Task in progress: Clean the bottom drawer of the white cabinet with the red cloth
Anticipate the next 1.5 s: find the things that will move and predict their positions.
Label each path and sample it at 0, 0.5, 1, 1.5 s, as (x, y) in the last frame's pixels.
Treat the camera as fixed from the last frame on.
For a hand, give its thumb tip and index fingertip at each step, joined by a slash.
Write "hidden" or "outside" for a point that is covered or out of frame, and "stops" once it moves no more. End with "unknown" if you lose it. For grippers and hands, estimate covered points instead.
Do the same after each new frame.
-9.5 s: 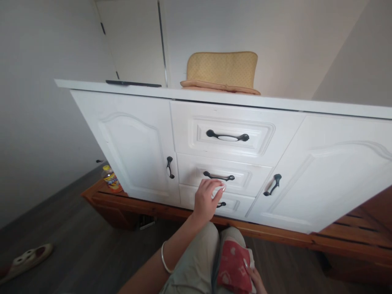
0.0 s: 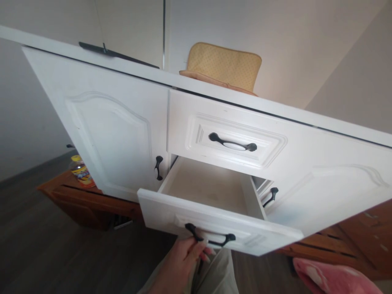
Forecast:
red and white cloth: hidden (291, 237) (241, 178) (175, 164)
white drawer with black handle: (211, 232) (212, 201) (213, 183) (213, 183)

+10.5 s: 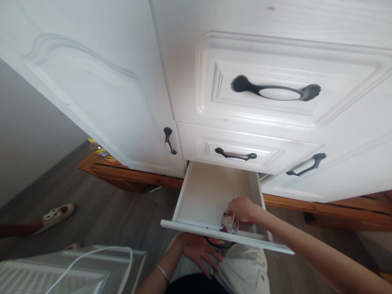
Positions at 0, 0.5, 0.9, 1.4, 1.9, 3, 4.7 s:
red and white cloth: (230, 222) (208, 171) (240, 180) (246, 223) (313, 216) (294, 206) (241, 187)
white drawer with black handle: (222, 238) (220, 237) (222, 237) (223, 234) (223, 231) (222, 178) (221, 177)
left hand: (210, 237)/(223, 246) (210, 236)/(222, 250) (211, 237)/(224, 245) (208, 250)/(224, 246) (215, 242)/(219, 242) (218, 177)/(216, 181) (216, 213)/(222, 206)
right hand: (230, 206)/(228, 207) (203, 171)/(204, 169) (238, 174)/(237, 171) (256, 223)/(244, 219) (317, 229)/(317, 225) (293, 200)/(297, 198) (242, 194)/(236, 187)

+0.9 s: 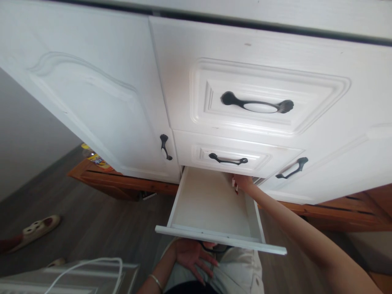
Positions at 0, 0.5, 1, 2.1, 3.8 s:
red and white cloth: (234, 184) (240, 227) (301, 216) (284, 208) (235, 191)
white drawer with black handle: (217, 243) (218, 239) (218, 236) (217, 182) (216, 181)
left hand: (206, 242)/(219, 251) (203, 255)/(219, 251) (210, 247)/(214, 247) (213, 181)/(211, 186) (211, 219)/(217, 211)
right hand: (232, 178)/(231, 175) (249, 226)/(238, 222) (305, 228)/(306, 225) (282, 202)/(287, 199) (236, 198)/(231, 191)

